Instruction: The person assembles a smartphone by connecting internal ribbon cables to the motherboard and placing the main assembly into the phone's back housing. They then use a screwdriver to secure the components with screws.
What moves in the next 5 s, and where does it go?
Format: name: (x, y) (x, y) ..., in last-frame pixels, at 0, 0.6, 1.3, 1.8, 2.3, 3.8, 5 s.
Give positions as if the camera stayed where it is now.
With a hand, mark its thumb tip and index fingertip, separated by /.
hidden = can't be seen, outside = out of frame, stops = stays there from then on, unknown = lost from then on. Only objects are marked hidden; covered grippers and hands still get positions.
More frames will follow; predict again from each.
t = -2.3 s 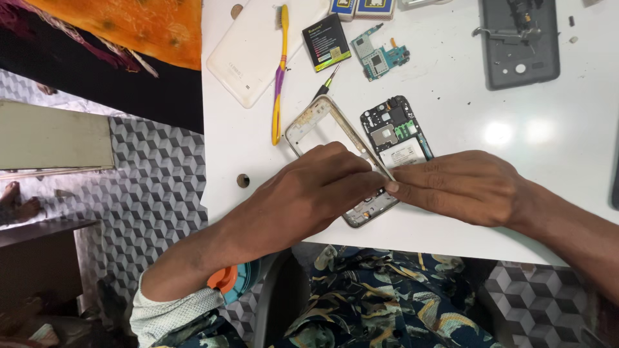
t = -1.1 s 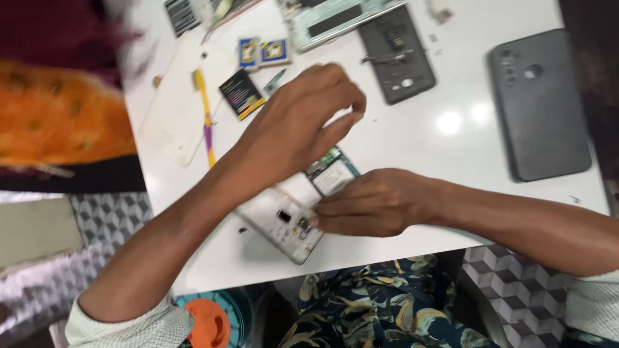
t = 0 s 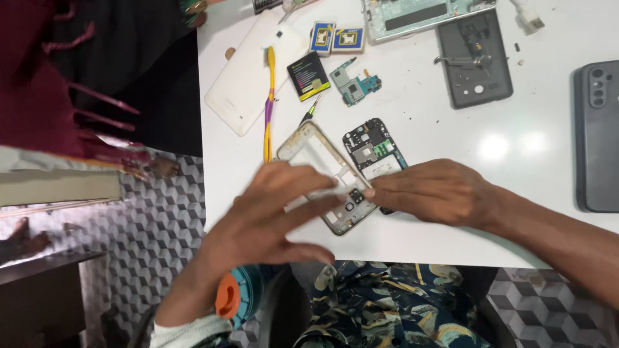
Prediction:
beige phone back housing frame: (327, 177) (313, 191) (306, 177) (313, 206) (271, 219) (284, 224) (300, 237)
black phone display chassis with silver plate: (376, 160) (376, 160) (376, 160) (361, 174) (368, 175) stops
teal motherboard: (354, 86) (354, 86) (354, 86) (354, 86) (354, 86) (352, 163) (371, 170)
left hand: (333, 254)/(349, 196) (321, 229)/(333, 210) (284, 161)/(295, 146) (288, 188)/(299, 177) (244, 206)/(255, 192) (286, 201)/(260, 189) (354, 180)/(361, 164)
right hand: (392, 205)/(375, 191) (365, 209)/(351, 203) (392, 157)/(383, 130) (386, 197)/(381, 169) (360, 131)/(349, 98) (380, 171)/(375, 159) (425, 141)/(389, 163)

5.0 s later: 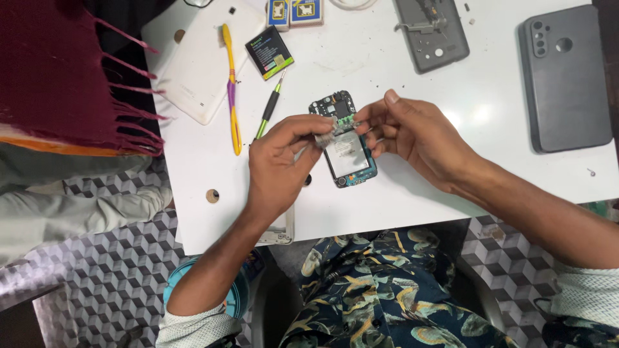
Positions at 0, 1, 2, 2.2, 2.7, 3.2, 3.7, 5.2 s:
black phone display chassis with silver plate: (343, 141) (343, 141) (384, 143) (384, 145) (382, 149) (385, 148) (383, 146) (380, 144)
teal motherboard: (338, 130) (326, 122) (319, 124) (325, 128) (315, 133) (339, 150) (354, 156) (356, 156)
left hand: (323, 143)/(328, 125) (298, 126)/(300, 109) (301, 135)/(300, 115) (307, 139)/(310, 121) (303, 135)/(307, 118) (323, 152)/(333, 132) (341, 156)/(350, 140) (348, 164)/(351, 138)
right hand: (391, 92)/(357, 122) (363, 137)/(356, 114) (427, 165)/(383, 119) (424, 166)/(384, 115) (425, 165)/(396, 112) (422, 160)/(391, 116) (432, 150)/(387, 111) (421, 158)/(386, 116)

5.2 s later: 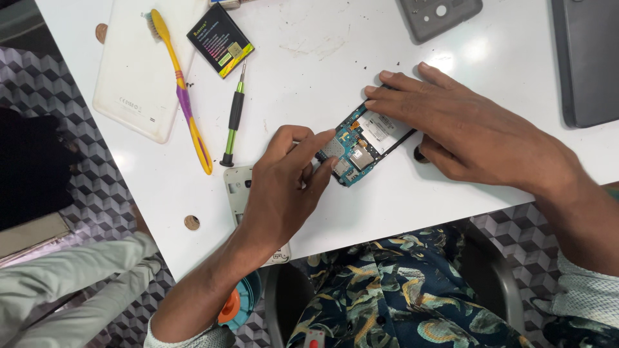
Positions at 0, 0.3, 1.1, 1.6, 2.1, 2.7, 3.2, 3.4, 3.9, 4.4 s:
teal motherboard: (341, 153) (340, 153) (343, 176) (350, 177) (354, 146) (349, 150) (341, 151) stops
left hand: (333, 163)/(333, 131) (341, 171)/(331, 131) (320, 181)/(332, 174) (323, 179)/(348, 170) (328, 162)/(334, 134) (328, 159)/(330, 141) (335, 172)/(323, 143) (335, 171)/(321, 149) (334, 167)/(321, 144) (333, 191)/(353, 160)
right hand: (422, 141)/(374, 97) (423, 142)/(373, 96) (409, 172)/(390, 118) (390, 185)/(383, 172) (392, 159)/(386, 142) (395, 157)/(387, 143) (400, 146)/(394, 131) (399, 143)/(394, 129) (396, 138)/(392, 113) (394, 143)/(388, 115)

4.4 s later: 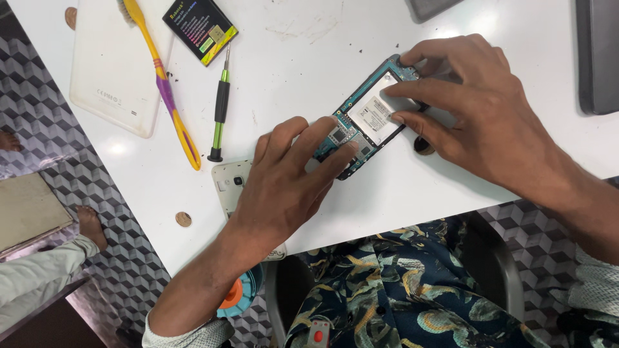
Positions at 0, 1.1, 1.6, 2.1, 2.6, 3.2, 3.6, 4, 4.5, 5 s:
black phone display chassis with silver plate: (369, 116) (373, 115) (363, 119) (359, 121) (356, 119) (356, 118) (359, 114) stops
left hand: (335, 179)/(354, 147) (360, 184)/(359, 148) (313, 157)/(323, 131) (312, 162)/(326, 140) (321, 166)/(328, 140) (322, 166)/(328, 138) (324, 163)/(330, 137) (324, 165)/(330, 134) stops
right hand: (400, 127)/(393, 97) (402, 131)/(394, 98) (401, 130)/(396, 97) (406, 120)/(396, 92) (396, 132)/(393, 87) (383, 164)/(383, 93) (382, 164)/(383, 90) (376, 171)/(362, 106) (377, 161)/(361, 107) (375, 157)/(367, 99)

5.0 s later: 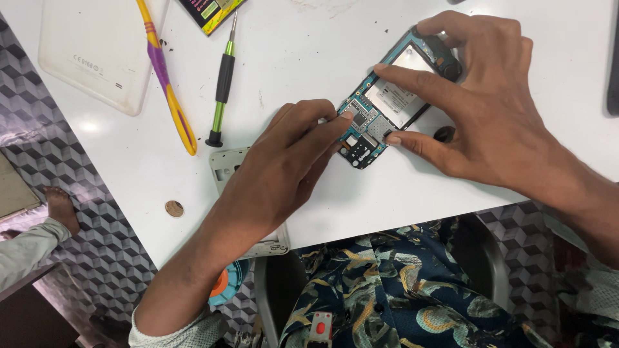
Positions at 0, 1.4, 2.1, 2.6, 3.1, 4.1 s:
black phone display chassis with silver plate: (395, 98) (394, 98) (394, 97) (393, 96) (393, 96) (376, 125)
teal motherboard: (361, 121) (354, 126) (352, 127) (347, 126) (350, 124) (351, 109)
left hand: (337, 150)/(351, 116) (317, 147)/(342, 122) (319, 149)/(334, 117) (320, 149)/(318, 134) (323, 156)/(321, 144) (315, 151)/(311, 85)
right hand: (389, 147)/(385, 83) (399, 142)/(392, 83) (403, 143)/(396, 80) (403, 144)/(395, 80) (401, 145)/(395, 80) (400, 181)/(405, 96)

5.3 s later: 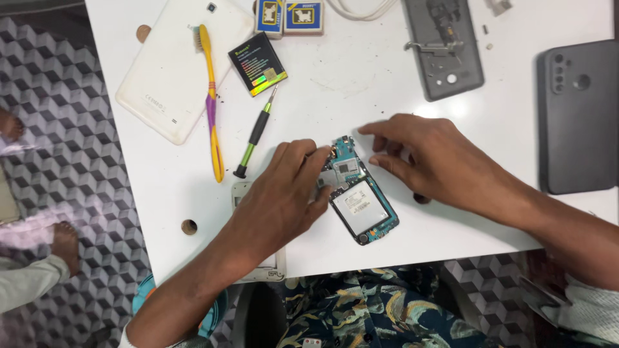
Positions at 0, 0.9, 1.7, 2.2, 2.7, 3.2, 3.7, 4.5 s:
black phone display chassis with silver plate: (356, 192) (361, 175) (348, 173) stops
teal motherboard: (342, 165) (326, 129) (345, 152) (322, 151) (337, 152) (342, 157) (342, 155) (343, 150)
left hand: (331, 192)/(330, 148) (307, 165)/(302, 137) (323, 175)/(323, 147) (303, 168)/(317, 161) (307, 171)/(323, 170) (314, 175)/(329, 174) (313, 175)/(327, 175) (322, 178)/(323, 148)
right hand: (373, 162)/(362, 133) (377, 178)/(392, 174) (383, 144)/(380, 135) (384, 134)/(383, 121) (380, 147)/(366, 113) (381, 149)/(362, 139) (382, 145)/(357, 130) (388, 125)/(380, 110)

